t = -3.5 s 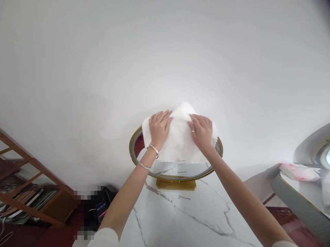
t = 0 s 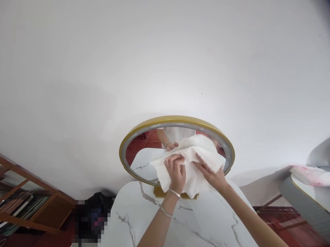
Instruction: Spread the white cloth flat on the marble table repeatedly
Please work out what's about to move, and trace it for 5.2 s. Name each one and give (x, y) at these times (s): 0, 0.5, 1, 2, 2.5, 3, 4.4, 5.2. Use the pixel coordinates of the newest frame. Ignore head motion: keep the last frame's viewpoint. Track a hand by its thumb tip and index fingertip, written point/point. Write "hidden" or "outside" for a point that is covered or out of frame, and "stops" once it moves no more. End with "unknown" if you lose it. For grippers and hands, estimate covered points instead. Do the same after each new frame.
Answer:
white cloth: (189, 167) (215, 184) (203, 214) outside outside (229, 239) (222, 218) (234, 236)
left hand: (179, 162)/(184, 161) (215, 173)/(217, 175) (195, 222)/(200, 218) outside (210, 228)/(209, 215) (209, 202)/(200, 188) unknown
right hand: (203, 166)/(195, 162) (221, 181)/(216, 175) (206, 213)/(209, 199) unknown

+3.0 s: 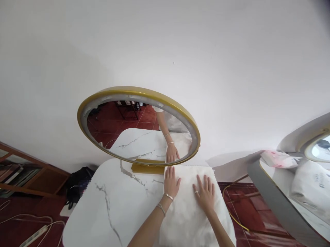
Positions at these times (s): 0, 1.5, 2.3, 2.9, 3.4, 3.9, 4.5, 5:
white cloth: (190, 206) (190, 190) (194, 204) (193, 211) (188, 212) (162, 213) (124, 217) (120, 213)
right hand: (194, 186)/(198, 176) (192, 174)/(191, 166) (203, 205)/(204, 191) (201, 217)/(204, 199) (190, 211)/(196, 195) (164, 213)/(172, 197) (130, 212)/(136, 198) (126, 196)/(130, 183)

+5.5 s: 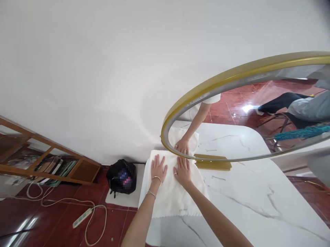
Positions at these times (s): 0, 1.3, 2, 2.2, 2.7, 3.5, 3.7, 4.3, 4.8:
white cloth: (173, 182) (165, 187) (179, 209) (206, 209) (251, 213) (212, 214) (212, 213) (238, 235) (295, 240)
left hand: (165, 165)/(164, 156) (155, 171)/(154, 162) (165, 207)/(162, 195) (189, 201)/(187, 188) (234, 206)/(230, 191) (181, 181)/(177, 173) (183, 180)/(185, 177) (211, 211)/(212, 213) (238, 192)/(233, 193)
right hand: (175, 167)/(178, 157) (165, 187)/(165, 175) (181, 232)/(176, 212) (205, 227)/(201, 209) (245, 225)/(243, 206) (218, 231)/(209, 214) (220, 223)/(210, 211) (231, 205)/(226, 204) outside/(318, 206)

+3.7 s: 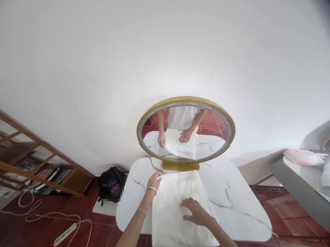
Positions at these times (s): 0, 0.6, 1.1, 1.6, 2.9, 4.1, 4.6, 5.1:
white cloth: (180, 207) (183, 209) (196, 192) (184, 170) (170, 184) (210, 137) (200, 121) (191, 118)
left hand: (159, 179)/(162, 177) (166, 191)/(167, 193) (163, 163)/(164, 165) (166, 153)/(168, 155) (156, 165)/(159, 167) (234, 122)/(230, 121) (200, 100)/(203, 99) (187, 108)/(189, 97)
right hand: (185, 215)/(180, 205) (185, 191)/(182, 191) (232, 181)/(227, 181) (226, 191)/(218, 187) (202, 197)/(204, 202) (232, 146)/(240, 142) (214, 121)/(226, 109) (207, 112)/(212, 104)

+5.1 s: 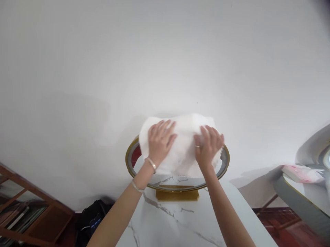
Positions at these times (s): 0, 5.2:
white cloth: (182, 145) (197, 205)
left hand: (176, 135)/(177, 124) (175, 195)/(173, 195)
right hand: (197, 138)/(201, 129) (216, 218)/(219, 214)

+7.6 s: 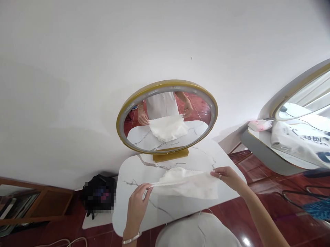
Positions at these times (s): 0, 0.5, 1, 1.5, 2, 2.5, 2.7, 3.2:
white cloth: (186, 184) (192, 178) (230, 198) (213, 181) (208, 178) (204, 165) (209, 171) (204, 163)
left hand: (151, 188)/(153, 187) (159, 188)/(157, 194) (175, 199)/(172, 206) (188, 164)/(187, 159) (193, 158)/(187, 150) (191, 150)/(188, 146) (193, 155)/(190, 148) (192, 148)/(189, 146)
right hand: (210, 173)/(215, 180) (227, 168)/(230, 168) (282, 173)/(281, 170) (218, 161)/(217, 152) (199, 159)/(199, 152) (198, 153)/(198, 145) (206, 162)/(204, 152) (195, 146)/(192, 144)

